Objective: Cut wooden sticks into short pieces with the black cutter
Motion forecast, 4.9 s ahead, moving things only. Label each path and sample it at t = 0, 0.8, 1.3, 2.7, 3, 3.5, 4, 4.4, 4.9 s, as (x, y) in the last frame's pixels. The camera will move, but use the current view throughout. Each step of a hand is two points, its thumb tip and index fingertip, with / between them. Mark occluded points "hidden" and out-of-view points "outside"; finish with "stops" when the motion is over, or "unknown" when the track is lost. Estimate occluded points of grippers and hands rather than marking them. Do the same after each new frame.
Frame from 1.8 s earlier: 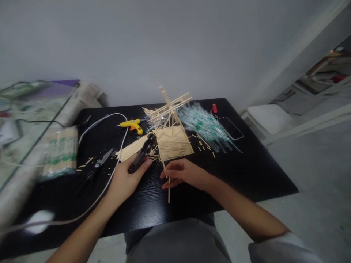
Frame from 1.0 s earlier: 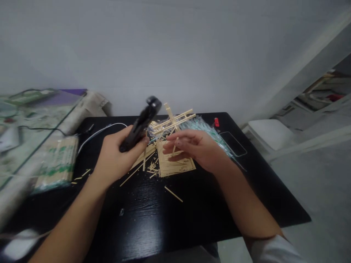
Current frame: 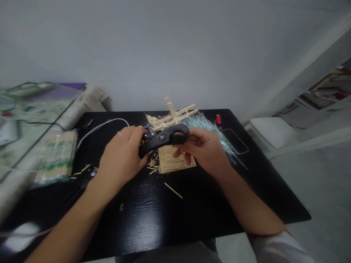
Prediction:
black cutter: (162, 139) (162, 138) (162, 138) (163, 138) (150, 131) (128, 126) (147, 133) (156, 132) (162, 137)
wooden stick: hidden hidden hidden hidden (178, 132) (147, 145) (178, 140) (177, 129) (180, 133)
left hand: (145, 146)/(146, 136) (144, 147)/(146, 135) (144, 147)/(145, 135) (145, 149)/(146, 135) (151, 144)/(148, 143) (150, 129)/(142, 139) (164, 136)/(156, 151) (155, 143)/(153, 143) (148, 148)/(150, 135)
right hand: (173, 144)/(175, 144) (174, 142)/(176, 145) (174, 142)/(175, 145) (174, 141)/(174, 146) (174, 141)/(173, 137) (160, 160)/(152, 153) (186, 141)/(178, 141) (181, 135)/(173, 132) (176, 137)/(176, 146)

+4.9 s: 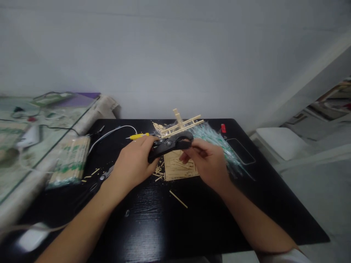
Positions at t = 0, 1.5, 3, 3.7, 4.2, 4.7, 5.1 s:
black cutter: (169, 145) (169, 141) (163, 137) (170, 142) (165, 138) (181, 152) (187, 165)
wooden stick: (187, 141) (184, 139) (177, 141) (176, 148) hidden hidden hidden
left hand: (156, 154)/(158, 142) (178, 156)/(171, 162) (172, 150)/(169, 154) (177, 156)/(174, 160) (176, 155)/(172, 165) (185, 169)/(180, 164) (190, 176)/(185, 174)
right hand: (184, 145)/(184, 153) (184, 143)/(185, 145) (183, 146)/(181, 132) (180, 148)/(176, 144) (179, 156)/(166, 153) (178, 174)/(177, 179) (185, 177)/(184, 170)

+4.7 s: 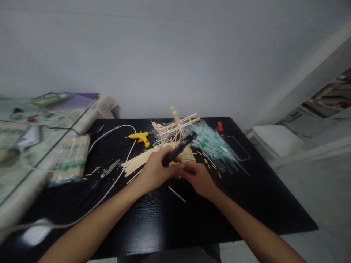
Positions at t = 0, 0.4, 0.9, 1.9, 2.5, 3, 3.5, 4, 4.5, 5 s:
black cutter: (179, 149) (185, 161) (185, 169) (167, 175) (173, 178) (172, 177) (162, 173) (163, 178) (163, 179) (165, 182)
wooden stick: hidden hidden hidden hidden hidden hidden (177, 182) (175, 182) (178, 188) (180, 192)
left hand: (182, 165)/(178, 161) (187, 172)/(183, 170) (185, 180)/(185, 177) (154, 182)/(158, 172) (160, 181)/(162, 177) (155, 180)/(160, 177) (162, 179)/(156, 175) (163, 181)/(160, 188) (164, 182)/(159, 186) (165, 186)/(161, 192)
right hand: (176, 170)/(175, 175) (182, 173)/(182, 167) (180, 180)/(180, 177) (178, 181)/(180, 169) (179, 180)/(180, 171) (178, 182)/(180, 175) (184, 185)/(183, 182) (174, 188)/(175, 190) (175, 186)/(175, 190) (178, 192)/(177, 196)

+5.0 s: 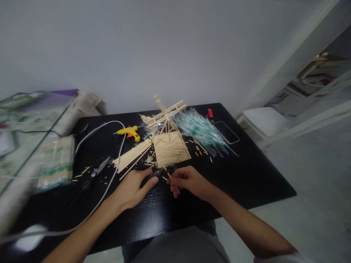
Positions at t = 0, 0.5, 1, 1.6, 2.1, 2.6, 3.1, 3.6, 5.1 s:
black cutter: (157, 173) (154, 178) (135, 160) (130, 156) (130, 157) (130, 157) (130, 156) (126, 153) (132, 155)
wooden stick: (172, 181) (172, 187) (169, 181) (179, 173) (174, 170) hidden hidden hidden hidden
left hand: (157, 177)/(155, 183) (157, 179)/(147, 190) (137, 159)/(135, 176) (126, 155)/(135, 171) (126, 155)/(136, 171) (125, 155)/(136, 170) (124, 155)/(136, 170) (123, 156)/(133, 167) (129, 162)/(126, 162)
right hand: (169, 181)/(169, 185) (168, 188)/(162, 172) (165, 181)/(159, 165) (174, 150)/(172, 150) (177, 169)/(175, 165) (178, 178)/(175, 182) (178, 152)/(177, 158) (176, 147)/(176, 149) (155, 180)/(156, 183)

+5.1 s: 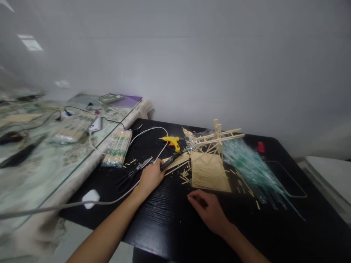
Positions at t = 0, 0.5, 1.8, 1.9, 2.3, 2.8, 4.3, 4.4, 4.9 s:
black cutter: (169, 161) (167, 162) (201, 136) (202, 137) (208, 146) (213, 149) (203, 150) stops
long wooden stick: (177, 167) (174, 169) (201, 153) (201, 153) (215, 153) (223, 161) (220, 156) stops
left hand: (165, 168)/(162, 166) (164, 167)/(162, 166) (204, 148)/(198, 154) (203, 149)/(197, 155) (200, 154)/(195, 159) (194, 158)/(195, 153) (188, 157)/(190, 158) (188, 157)/(189, 158) (194, 154)/(190, 154)
right hand: (189, 197)/(188, 200) (190, 194)/(188, 198) (205, 155)/(202, 154) (205, 155)/(201, 154) (219, 152)/(213, 150) (223, 152)/(220, 156) (223, 152)/(219, 162) stops

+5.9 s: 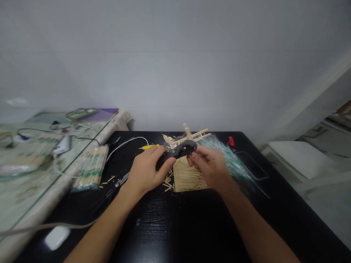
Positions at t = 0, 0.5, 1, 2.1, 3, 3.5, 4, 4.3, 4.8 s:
black cutter: (175, 151) (177, 152) (176, 152) (175, 152) (174, 151) (171, 167) (138, 175) (131, 180) (135, 183)
long wooden stick: hidden hidden hidden (202, 180) (206, 180) (182, 195) (171, 194) (164, 212) (164, 214)
left hand: (172, 158)/(168, 157) (172, 159)/(169, 155) (173, 159)/(168, 157) (172, 157)/(165, 163) (173, 157)/(165, 155) (172, 172)/(171, 191) (154, 186)/(151, 187) (147, 189)/(146, 192) (149, 192)/(148, 196)
right hand: (190, 152)/(193, 166) (187, 153)/(192, 167) (186, 153)/(186, 162) (185, 153)/(181, 162) (187, 149)/(187, 160) (199, 163)/(203, 162) (190, 200)/(195, 203) (191, 183)/(187, 183) (193, 182)/(188, 184)

